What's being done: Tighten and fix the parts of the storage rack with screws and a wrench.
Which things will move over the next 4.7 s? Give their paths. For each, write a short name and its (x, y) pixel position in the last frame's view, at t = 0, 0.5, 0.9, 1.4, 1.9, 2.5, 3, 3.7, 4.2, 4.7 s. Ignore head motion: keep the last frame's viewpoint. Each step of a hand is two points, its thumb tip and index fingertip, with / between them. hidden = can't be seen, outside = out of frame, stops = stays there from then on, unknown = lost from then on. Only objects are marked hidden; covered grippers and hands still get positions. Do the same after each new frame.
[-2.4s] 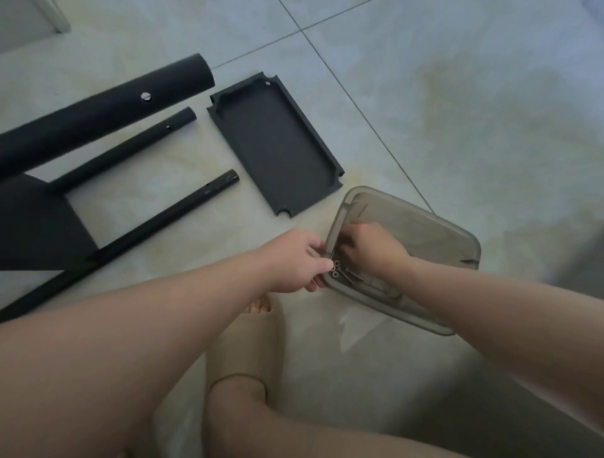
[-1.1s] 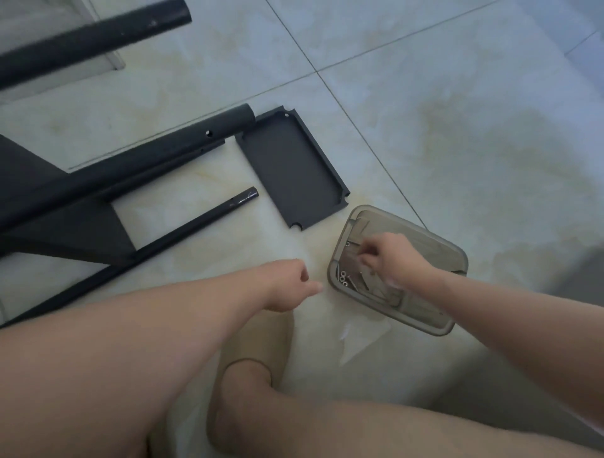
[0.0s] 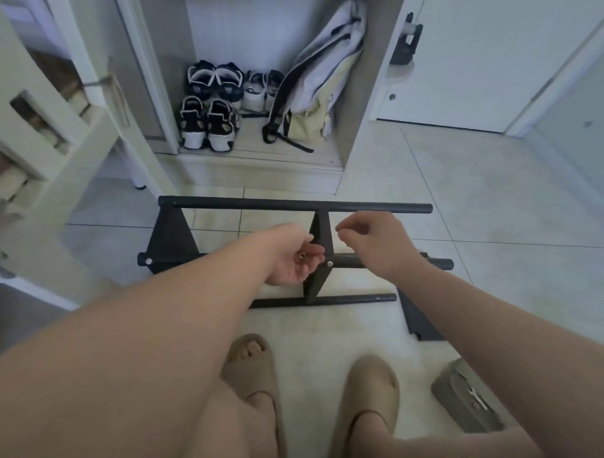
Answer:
black metal storage rack frame: (319, 250) (319, 250) (323, 254) (360, 264) (348, 277) (343, 317) (346, 323) (343, 328) stops
left hand: (308, 242)/(321, 256) (298, 227)/(303, 238) (319, 238)/(322, 249) (376, 250)/(363, 264) (362, 265)/(350, 282) (354, 328)/(339, 345) (339, 345)/(338, 354) (333, 324)/(340, 329) (325, 326)/(342, 328) (341, 334)/(342, 338)
right hand: (343, 230)/(334, 230) (323, 262)/(335, 264) (327, 263)/(347, 271) (373, 276)/(395, 287) (360, 292)/(383, 302) (337, 364)/(365, 376) (344, 367)/(359, 301) stops

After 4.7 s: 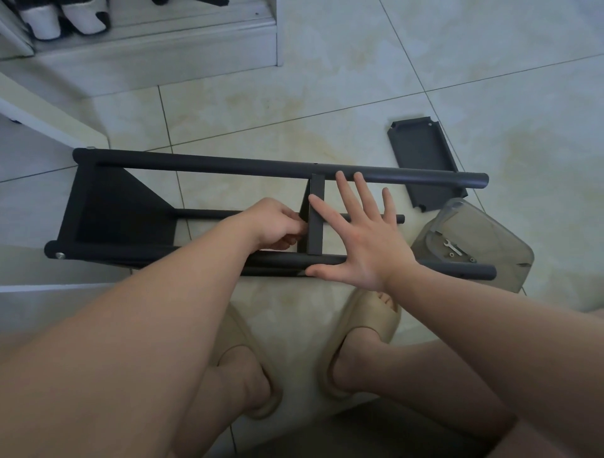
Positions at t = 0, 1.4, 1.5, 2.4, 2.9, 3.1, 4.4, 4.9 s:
left hand: (305, 230)/(305, 235) (304, 251)/(313, 254) (304, 250)/(314, 255) (305, 245)/(310, 250) (302, 251)/(310, 254) stops

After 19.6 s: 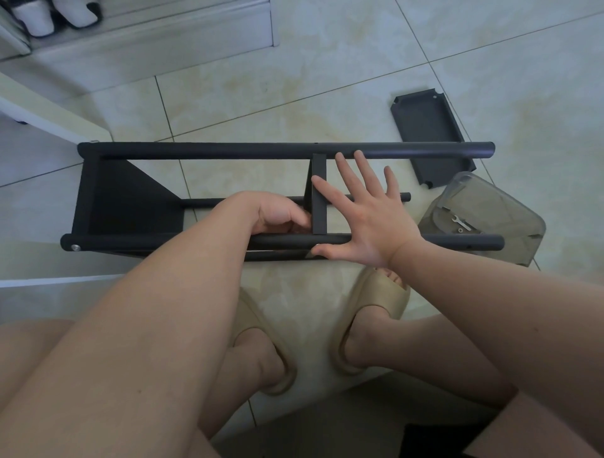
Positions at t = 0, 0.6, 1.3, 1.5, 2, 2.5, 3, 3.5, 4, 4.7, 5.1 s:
black metal storage rack frame: (318, 200) (318, 200) (319, 200) (318, 200) (318, 201) (313, 206) (289, 158) (281, 131) (279, 132) (246, 124) (246, 124)
left hand: (310, 232)/(319, 239) (311, 232)/(320, 243) (309, 234)/(315, 240) (307, 233)/(318, 237) (298, 211)/(302, 212) (288, 254)/(267, 253) (219, 147)/(230, 134) (214, 59)/(213, 50) (211, 65)/(211, 55) (301, 86)/(294, 58) (419, 176)/(428, 151)
right hand: (312, 247)/(317, 175) (312, 247)/(317, 175) (312, 246)/(317, 175) (312, 246)/(317, 176) (314, 247)/(317, 176) (358, 257)/(359, 243) (344, 118)/(338, 113) (309, 45)/(302, 34) (287, 47)/(279, 37) (355, 88)/(363, 57) (462, 163)/(467, 137)

